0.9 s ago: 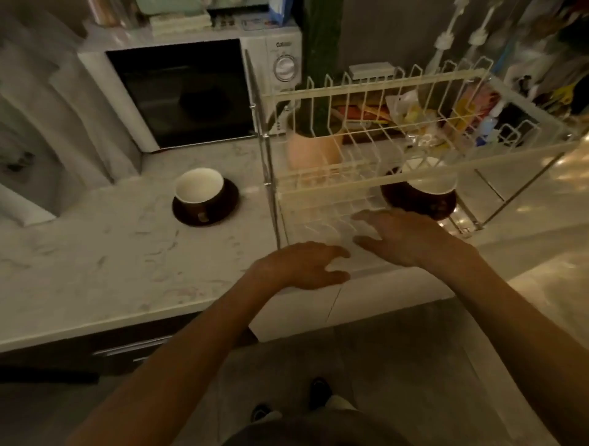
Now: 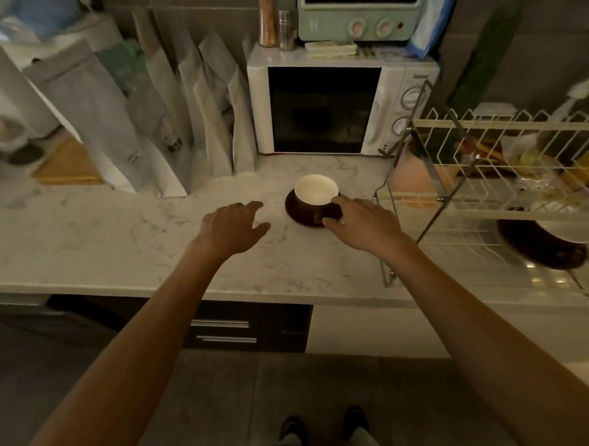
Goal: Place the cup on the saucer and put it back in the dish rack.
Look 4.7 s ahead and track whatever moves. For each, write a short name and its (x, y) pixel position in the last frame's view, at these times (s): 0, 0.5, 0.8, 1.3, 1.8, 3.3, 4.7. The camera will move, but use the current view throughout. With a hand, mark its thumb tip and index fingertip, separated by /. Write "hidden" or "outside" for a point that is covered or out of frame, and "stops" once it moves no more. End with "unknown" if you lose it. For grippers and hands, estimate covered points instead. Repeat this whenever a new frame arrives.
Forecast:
brown and white cup on saucer: (315, 199) (315, 199) (315, 199) (315, 199) (313, 208) (428, 323) (458, 232)
left hand: (270, 222)/(260, 200) (287, 198)/(273, 184) (292, 180)/(283, 186) (301, 191)/(293, 189) (297, 201)/(292, 195) (421, 326)/(395, 292) (457, 217)/(446, 213)
right hand: (324, 217)/(334, 199) (325, 187)/(338, 175) (328, 180)/(340, 176) (335, 186)/(337, 180) (332, 197)/(329, 190) (463, 311)/(460, 290) (484, 219)/(476, 213)

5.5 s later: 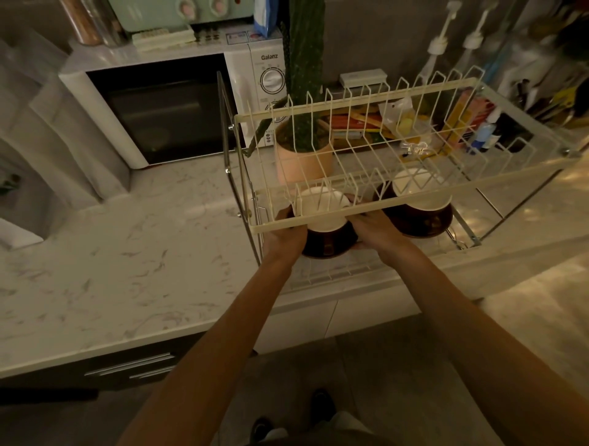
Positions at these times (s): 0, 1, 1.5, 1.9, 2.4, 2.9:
left hand: (306, 208)/(305, 206) (409, 204)/(399, 189) (404, 197)/(382, 199) unknown
right hand: (338, 201)/(339, 194) (433, 193)/(443, 172) (441, 190)/(437, 189) (440, 196)/(432, 196) (437, 196)/(429, 195) (439, 196)/(447, 187)

